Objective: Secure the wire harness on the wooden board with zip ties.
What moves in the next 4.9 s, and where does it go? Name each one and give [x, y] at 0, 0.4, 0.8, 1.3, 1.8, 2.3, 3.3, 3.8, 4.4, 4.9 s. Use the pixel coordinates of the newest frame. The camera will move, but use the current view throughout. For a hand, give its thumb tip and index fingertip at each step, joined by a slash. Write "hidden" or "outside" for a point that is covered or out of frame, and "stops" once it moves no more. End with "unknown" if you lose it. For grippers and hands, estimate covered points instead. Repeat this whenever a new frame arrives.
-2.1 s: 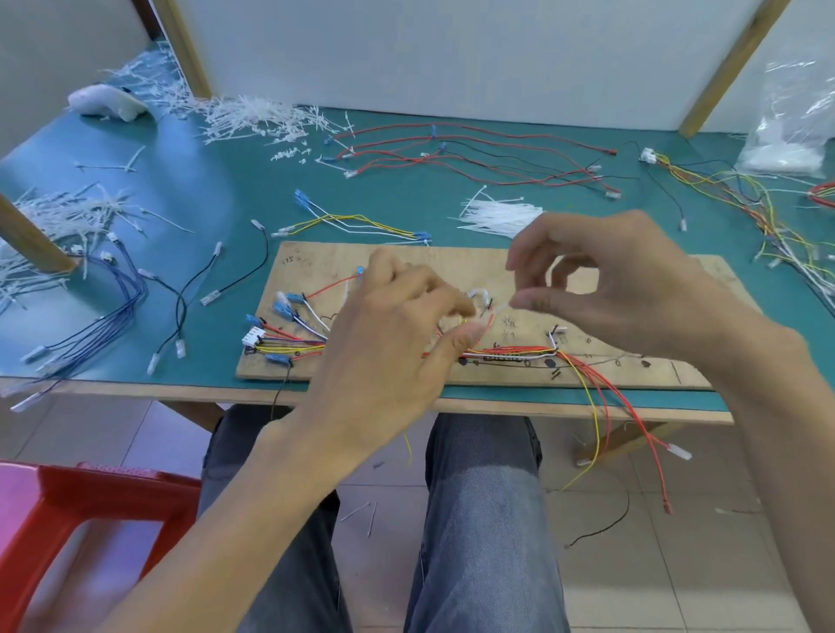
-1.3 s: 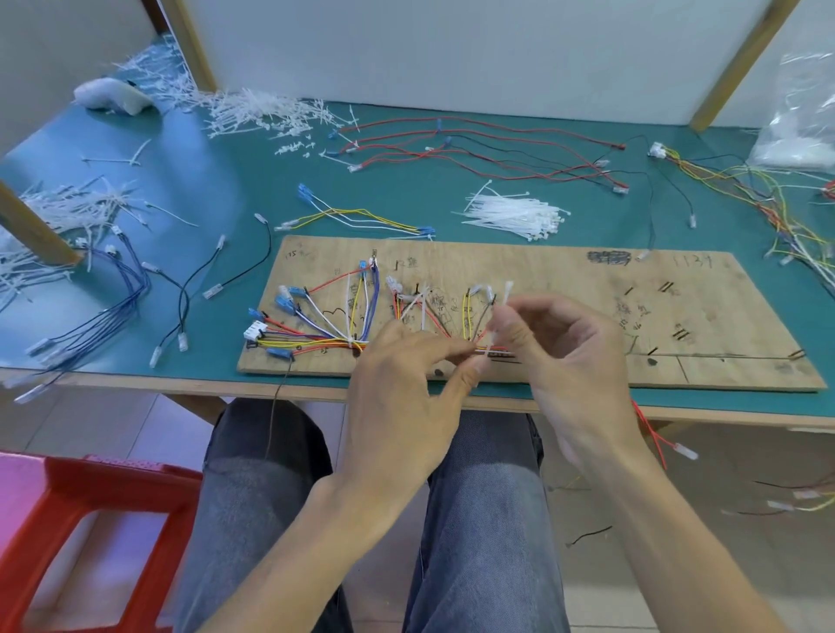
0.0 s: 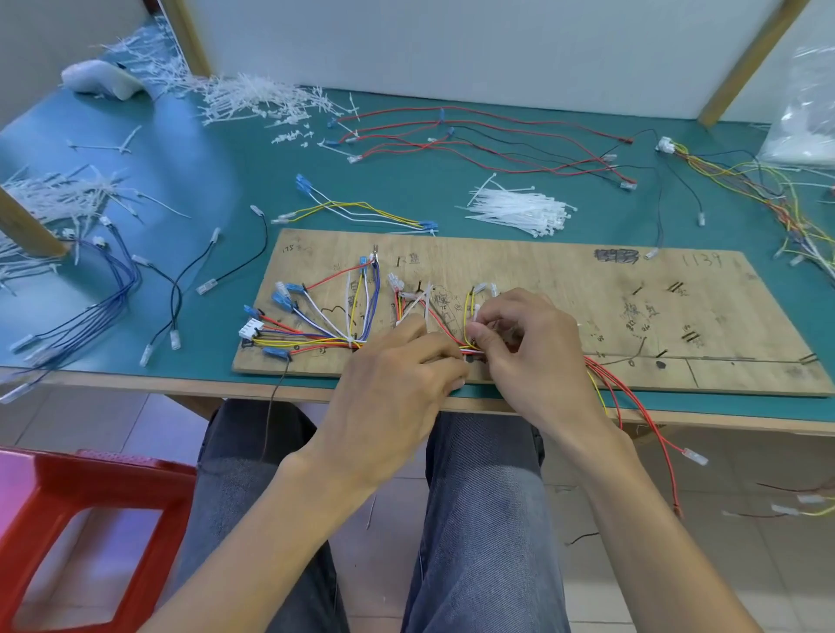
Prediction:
left hand: [453, 369]/[457, 373] [471, 352]/[473, 353] [473, 340]/[433, 326] [471, 343]/[437, 326] [473, 341]/[438, 326] [472, 340]/[437, 325] [470, 317]/[471, 319] [479, 301]/[478, 307] [488, 310]/[483, 304] [467, 302]/[484, 296]
right hand: [472, 328]/[473, 334] [476, 335]/[468, 321] [477, 335]/[469, 321] [475, 336]/[468, 324] [475, 338]/[466, 322] [477, 339]/[465, 325] [468, 343]/[464, 328] [467, 339]/[468, 340] [470, 336]/[469, 333] [471, 340]/[475, 295]

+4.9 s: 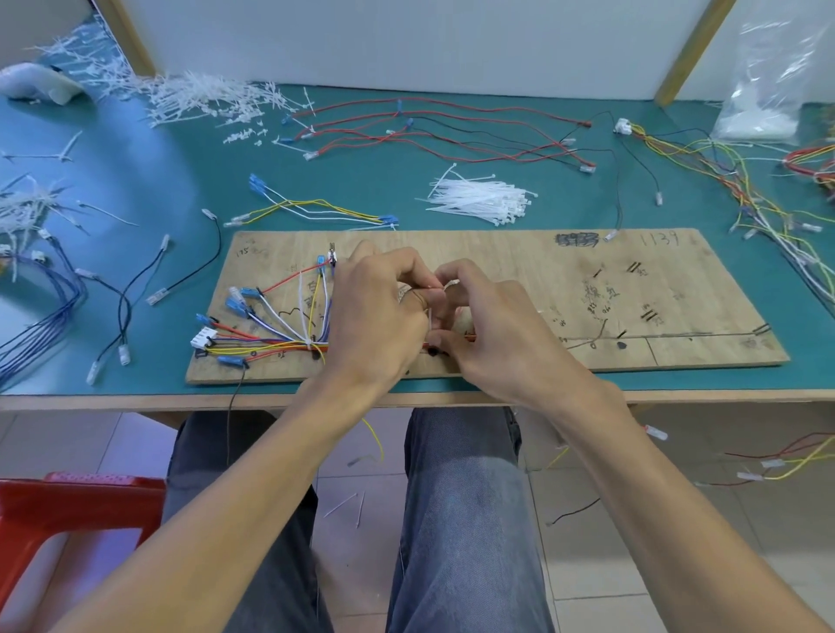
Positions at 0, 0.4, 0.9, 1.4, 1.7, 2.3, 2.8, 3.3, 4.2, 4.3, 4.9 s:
white zip tie: hidden hidden hidden hidden [484, 217] [516, 169] [523, 218] [528, 275] [521, 296] [522, 302] [523, 310]
multicolored wire harness: [424, 347] [418, 345] [426, 344] [443, 336] [443, 336] [443, 336] [443, 336] [443, 336] [420, 345] stops
left hand: [425, 296]/[441, 289] [446, 297]/[446, 293] [435, 295]/[441, 293] [431, 288]/[429, 266] [418, 299]/[415, 289] [424, 273]/[424, 258] [508, 235]/[504, 255] [529, 291]/[541, 305] [505, 378]/[503, 374] [503, 378]/[504, 369] [534, 358]/[516, 352]
right hand: [433, 333]/[434, 288] [428, 342]/[422, 292] [428, 343]/[433, 317] [504, 214]/[515, 216] [500, 217]/[510, 223] [558, 166]/[562, 175] [552, 198]/[558, 203] [544, 254]/[532, 260] [518, 283]/[517, 293] [519, 295]/[520, 304] [516, 312]/[514, 314]

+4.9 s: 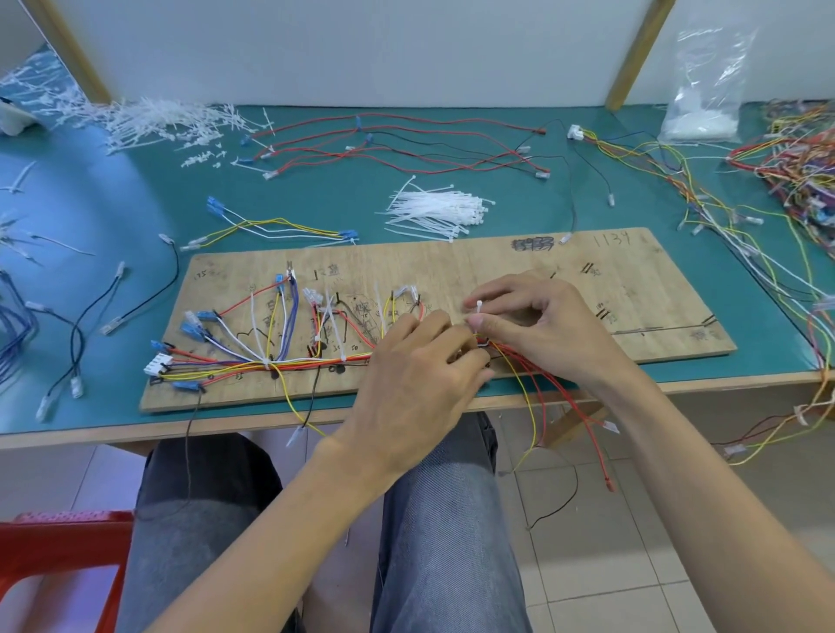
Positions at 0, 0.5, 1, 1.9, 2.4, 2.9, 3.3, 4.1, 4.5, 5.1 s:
multicolored wire harness: [372, 356] [374, 357] [373, 356] [408, 353] [407, 353] [371, 359] [401, 357] [388, 355] [401, 356] [400, 357]
left hand: [490, 363]/[475, 359] [491, 321]/[480, 330] [487, 315]/[479, 329] [480, 306]/[479, 314] [474, 284]/[477, 292] [482, 275]/[485, 284] [495, 296]/[492, 306] [479, 285]/[491, 292] [485, 343]/[476, 323] [467, 339]/[474, 334]
right hand: [473, 319]/[471, 321] [481, 327]/[475, 321] [479, 325]/[474, 319] [480, 325]/[473, 325] [477, 338]/[475, 333] [480, 346]/[481, 346] [483, 340]/[483, 348] [481, 347]/[481, 347] [494, 349]/[508, 346] [494, 349]/[505, 349]

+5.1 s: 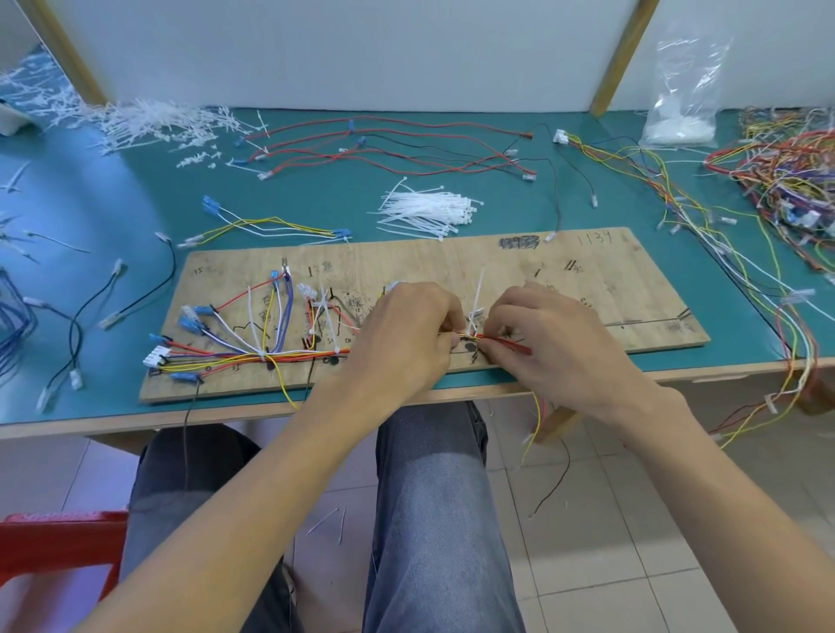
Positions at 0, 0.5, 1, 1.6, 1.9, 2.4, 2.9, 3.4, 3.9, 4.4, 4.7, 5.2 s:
multicolored wire harness: [391, 347] [379, 347] [344, 353] [344, 351] [335, 356] [321, 361] [323, 359] [339, 358] [362, 351] [369, 352] [376, 350] [381, 351]
left hand: [456, 332]/[462, 327] [464, 331]/[472, 320] [269, 417]/[264, 425] [213, 451]/[207, 462] [221, 444]/[245, 459] [232, 419]/[249, 430] [244, 406]/[261, 409] [329, 394]/[345, 382] [290, 360]/[295, 370] [304, 377]/[314, 379] [317, 365]/[318, 368] [311, 372]/[307, 386]
right hand: [481, 341]/[492, 340] [476, 331]/[482, 325] [463, 323]/[475, 304] [302, 474]/[302, 477] [243, 509]/[231, 549] [249, 463]/[268, 453] [249, 473]/[269, 507] [360, 409]/[374, 449] [466, 363]/[449, 385] [486, 365]/[479, 360] [478, 335]/[483, 335] [485, 350]/[472, 342]

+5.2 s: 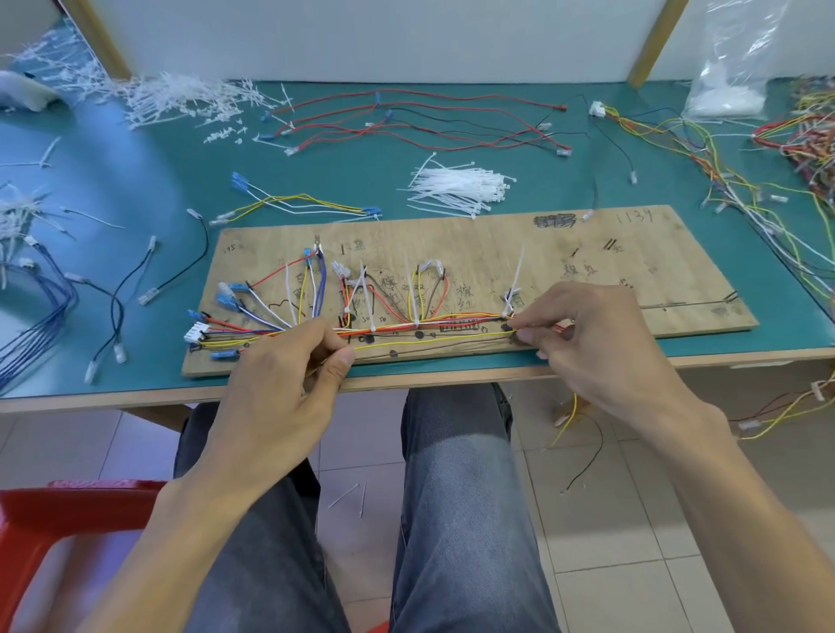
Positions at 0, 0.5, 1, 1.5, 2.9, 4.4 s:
multicolored wire harness: [417, 330] [416, 329] [416, 328] [416, 329] [418, 329] [368, 342]
left hand: [349, 350]/[346, 364] [375, 341]/[360, 358] [375, 339]/[367, 352] [367, 346]/[361, 357] [386, 340]/[359, 360] [390, 350]/[387, 340]
right hand: [522, 331]/[509, 323] [518, 343]/[508, 322] [513, 337]/[508, 318] [517, 335]/[509, 324] [517, 203]/[521, 222] [414, 334]/[395, 330]

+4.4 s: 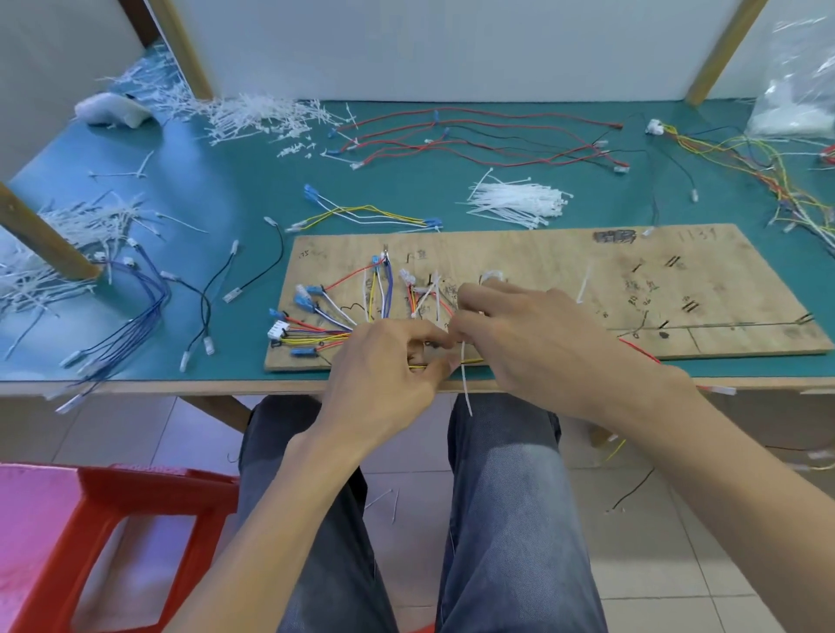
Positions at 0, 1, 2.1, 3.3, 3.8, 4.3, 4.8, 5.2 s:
white zip tie: [465, 378] [456, 359] [464, 348] [462, 351] [464, 343] [458, 342] [450, 341] [447, 329]
multicolored wire harness: [437, 346] [463, 338] [462, 334] [465, 333] [465, 331] [467, 331] stops
left hand: [458, 355]/[455, 345] [462, 347]/[461, 354] [458, 349]/[465, 353] [463, 352]/[477, 342] [459, 353]/[475, 338] [455, 338]/[456, 344] [452, 319]/[451, 326] [424, 305]/[438, 283]
right hand: [481, 341]/[463, 336] [480, 381]/[465, 372] [461, 350]/[455, 374] [462, 342]/[463, 362] [468, 345]/[468, 348] [460, 346]/[453, 346] [455, 348]/[453, 346] [457, 353]/[454, 352]

